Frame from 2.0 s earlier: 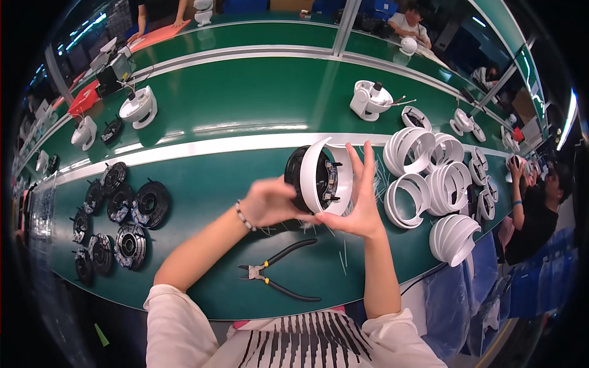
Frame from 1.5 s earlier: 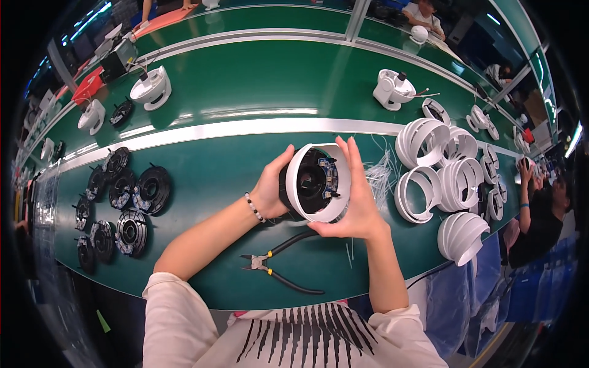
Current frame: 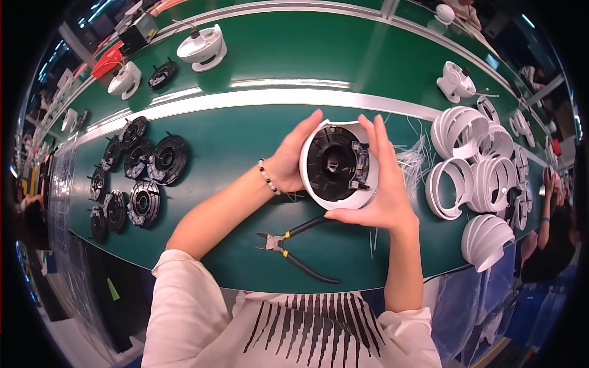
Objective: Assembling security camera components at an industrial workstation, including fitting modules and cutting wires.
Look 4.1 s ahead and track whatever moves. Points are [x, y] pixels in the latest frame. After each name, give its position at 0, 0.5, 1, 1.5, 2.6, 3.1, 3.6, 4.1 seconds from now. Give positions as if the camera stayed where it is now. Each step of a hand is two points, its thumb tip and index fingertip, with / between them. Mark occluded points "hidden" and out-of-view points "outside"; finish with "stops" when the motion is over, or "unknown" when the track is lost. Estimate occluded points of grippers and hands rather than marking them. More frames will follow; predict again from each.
black round module with circuit board: [337, 164] [331, 168] [361, 119] [356, 70] [460, 84] stops
white plastic ring shell: [339, 167] [332, 171] [362, 124] [360, 73] [459, 84] stops
black and yellow cutting pliers: [283, 244] [283, 244] [283, 244] [283, 244] [353, 220] [406, 137] [401, 151] [407, 153]
white camera body with lens and wires: [202, 48] [202, 48] [202, 48] [202, 48] [262, 32] [369, 76] [394, 107] [404, 105]
left hand: [312, 108]/[356, 133] [317, 141]/[344, 139] [318, 107]/[346, 115] [351, 70]/[363, 82] [273, 42]/[272, 40] [314, 109]/[326, 74] [310, 131]/[330, 81] [325, 124]/[330, 82]
right hand: [332, 211]/[381, 116] [319, 208]/[366, 123] [342, 187]/[369, 139] [348, 227]/[362, 176] [375, 267]/[366, 230] [443, 173]/[381, 172] [432, 181]/[375, 183] [426, 181]/[386, 183]

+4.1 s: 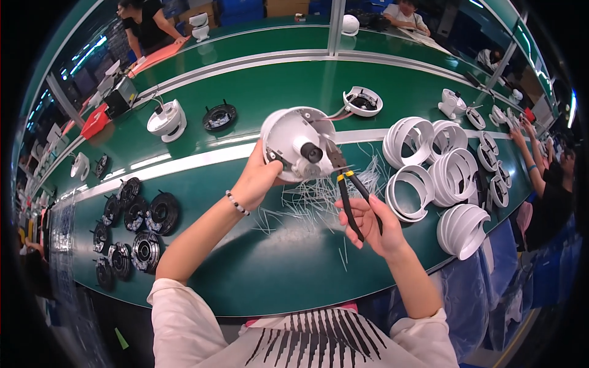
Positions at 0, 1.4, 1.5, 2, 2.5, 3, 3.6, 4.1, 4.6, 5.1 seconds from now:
black and yellow cutting pliers: [345, 175] [324, 253] [324, 249] [341, 216] [344, 209] [301, 212] [263, 200] [285, 194] [314, 228] [297, 268]
white camera body with lens and wires: [298, 144] [390, 98] stops
white camera body with lens and wires: [167, 121] [167, 121] [167, 121] [199, 109] [213, 104] [166, 165] [179, 231] [170, 191] [181, 133] [240, 97]
black round module with circuit board: [220, 118] [204, 168] [194, 177] stops
left hand: [278, 167]/[278, 132] [217, 169]/[214, 164] [205, 192]/[197, 183] [206, 105]/[219, 120] [218, 106]/[214, 111] [206, 157]/[202, 129] [202, 221]/[198, 172] [227, 175]/[208, 139] [280, 113]/[286, 104] [270, 86]/[260, 83]
right hand: [370, 194]/[336, 204] [340, 268]/[335, 232] [341, 270]/[336, 232] [354, 251]/[351, 215] [356, 249]/[350, 210] [342, 240]/[300, 218] [304, 209]/[272, 221] [325, 202]/[297, 210] [365, 236]/[322, 235] [347, 268]/[316, 272]

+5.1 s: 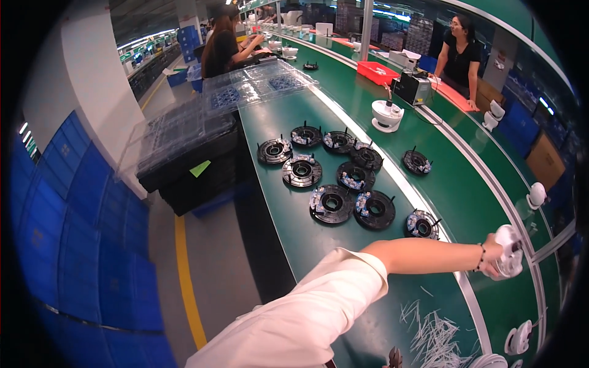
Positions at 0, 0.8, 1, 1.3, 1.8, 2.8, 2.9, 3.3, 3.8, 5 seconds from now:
black and yellow cutting pliers: [395, 361] [401, 358] [395, 355] [388, 366] [406, 350] [452, 351] [455, 348] [457, 349] [457, 353] [376, 341]
white camera body with lens and wires: [387, 115] [387, 115] [387, 115] [387, 115] [408, 134] [489, 298] [486, 313] [476, 328] [501, 266] [499, 261]
black round module with circuit board: [416, 163] [434, 178] [415, 173] [396, 186] [393, 188] [390, 193] stops
left hand: [502, 246]/[499, 232] [433, 180]/[432, 175] [417, 181]/[418, 177] [400, 198]/[399, 179] [396, 132]/[389, 135] [438, 285]/[461, 264] [436, 296]/[462, 276] [430, 307]/[459, 287] [469, 262]/[486, 238] [421, 231]/[434, 208]
right hand: outside outside/[386, 367] outside/[385, 367] outside outside/[389, 355] outside/[423, 349] outside/[426, 347] outside/[431, 350] outside/[430, 350] outside

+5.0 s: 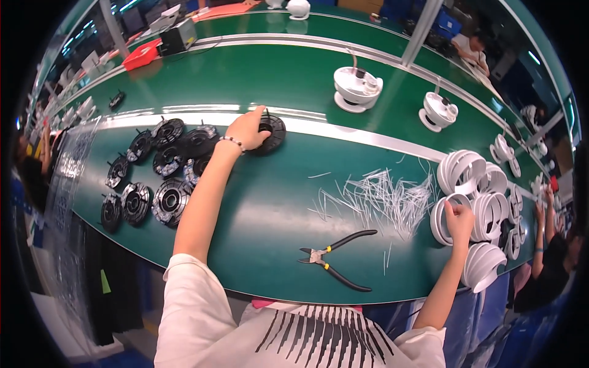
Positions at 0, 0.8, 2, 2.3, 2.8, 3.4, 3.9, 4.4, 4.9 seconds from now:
black round module with circuit board: [264, 133] [286, 143] [358, 176] [350, 187] [353, 192] [370, 172] [352, 106] [392, 173] [369, 169]
white plastic ring shell: [452, 219] [392, 198] [372, 178] [363, 188] [355, 194] [372, 172] [352, 108] [392, 171] [370, 169]
left hand: [267, 133]/[261, 105] [266, 146]/[262, 138] [336, 209]/[346, 163] [329, 157]/[359, 169] [323, 154]/[365, 172] [336, 143]/[358, 148] [325, 92]/[335, 95] [353, 137]/[379, 146] [333, 130]/[371, 140]
right hand: [446, 201]/[452, 210] [401, 246]/[405, 238] [353, 211]/[398, 162] [342, 228]/[393, 164] [337, 237]/[380, 167] [348, 212]/[403, 158] [402, 220]/[418, 208] [365, 205]/[405, 135] [340, 205]/[397, 138]

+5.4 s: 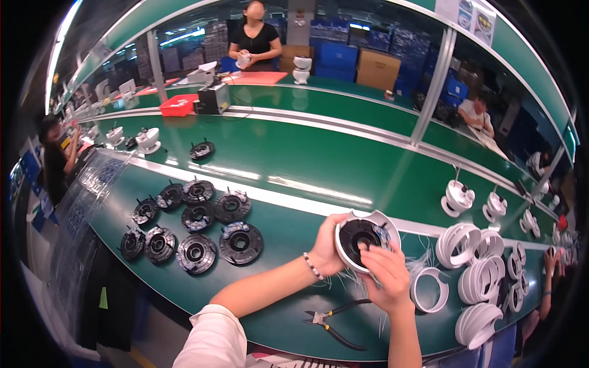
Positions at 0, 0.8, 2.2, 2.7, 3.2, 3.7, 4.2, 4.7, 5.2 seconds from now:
black round module with circuit board: [364, 242] [379, 254] [400, 249] [391, 191] [415, 199] stops
white plastic ring shell: [366, 241] [380, 257] [401, 240] [391, 191] [415, 200] stops
white plastic ring shell: [429, 290] [429, 290] [429, 290] [428, 289] [442, 249] [361, 264] [350, 271] [334, 288] [325, 288]
black round module with circuit board: [202, 151] [202, 151] [202, 151] [202, 151] [202, 151] [258, 163] [267, 163] [291, 154] [298, 206]
left hand: [345, 213]/[372, 223] [359, 232]/[380, 248] [375, 247]/[367, 223] [383, 204]/[390, 197] [327, 180]/[333, 170] [261, 158]/[259, 148] [263, 160]/[250, 150] [298, 151]/[294, 142] [324, 186]/[319, 175]
right hand: [361, 273]/[365, 260] [392, 272]/[402, 256] [398, 262]/[411, 239] [407, 272]/[411, 268] [414, 275]/[436, 267] [358, 301]/[357, 291] [361, 307]/[356, 297] [353, 318]/[342, 309] [325, 307]/[335, 259]

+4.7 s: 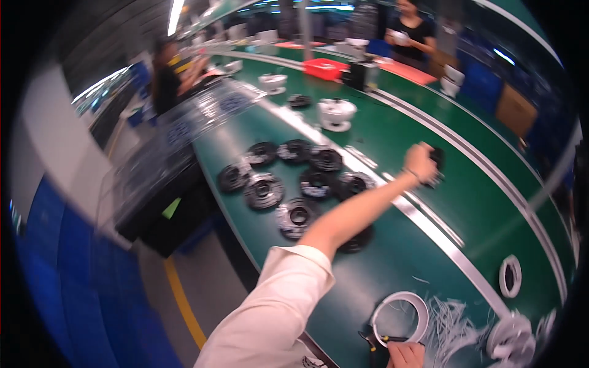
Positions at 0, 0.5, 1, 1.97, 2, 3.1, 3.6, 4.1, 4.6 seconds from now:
white plastic ring shell: [400, 319] [394, 317] [447, 310] [447, 312] [447, 313] [445, 308] [449, 305] [445, 305] [452, 306]
black round module with circuit board: [430, 166] [458, 219] [447, 236] [424, 302] [423, 304] [424, 295] [426, 292] [427, 297] [431, 292]
left hand: [431, 163]/[431, 152] [448, 215]/[448, 201] [441, 240]/[441, 222] [445, 272]/[455, 291] [444, 273]/[454, 291] [442, 268]/[458, 287] [442, 264]/[461, 278] [441, 248]/[465, 283] [451, 279]/[467, 285]
right hand: [395, 355]/[393, 343] [379, 332]/[419, 293] [425, 322]/[471, 297] [413, 339]/[477, 290] [412, 341]/[473, 289] [407, 326]/[481, 294] [414, 327]/[485, 287] [410, 329]/[483, 284] [413, 314]/[483, 300]

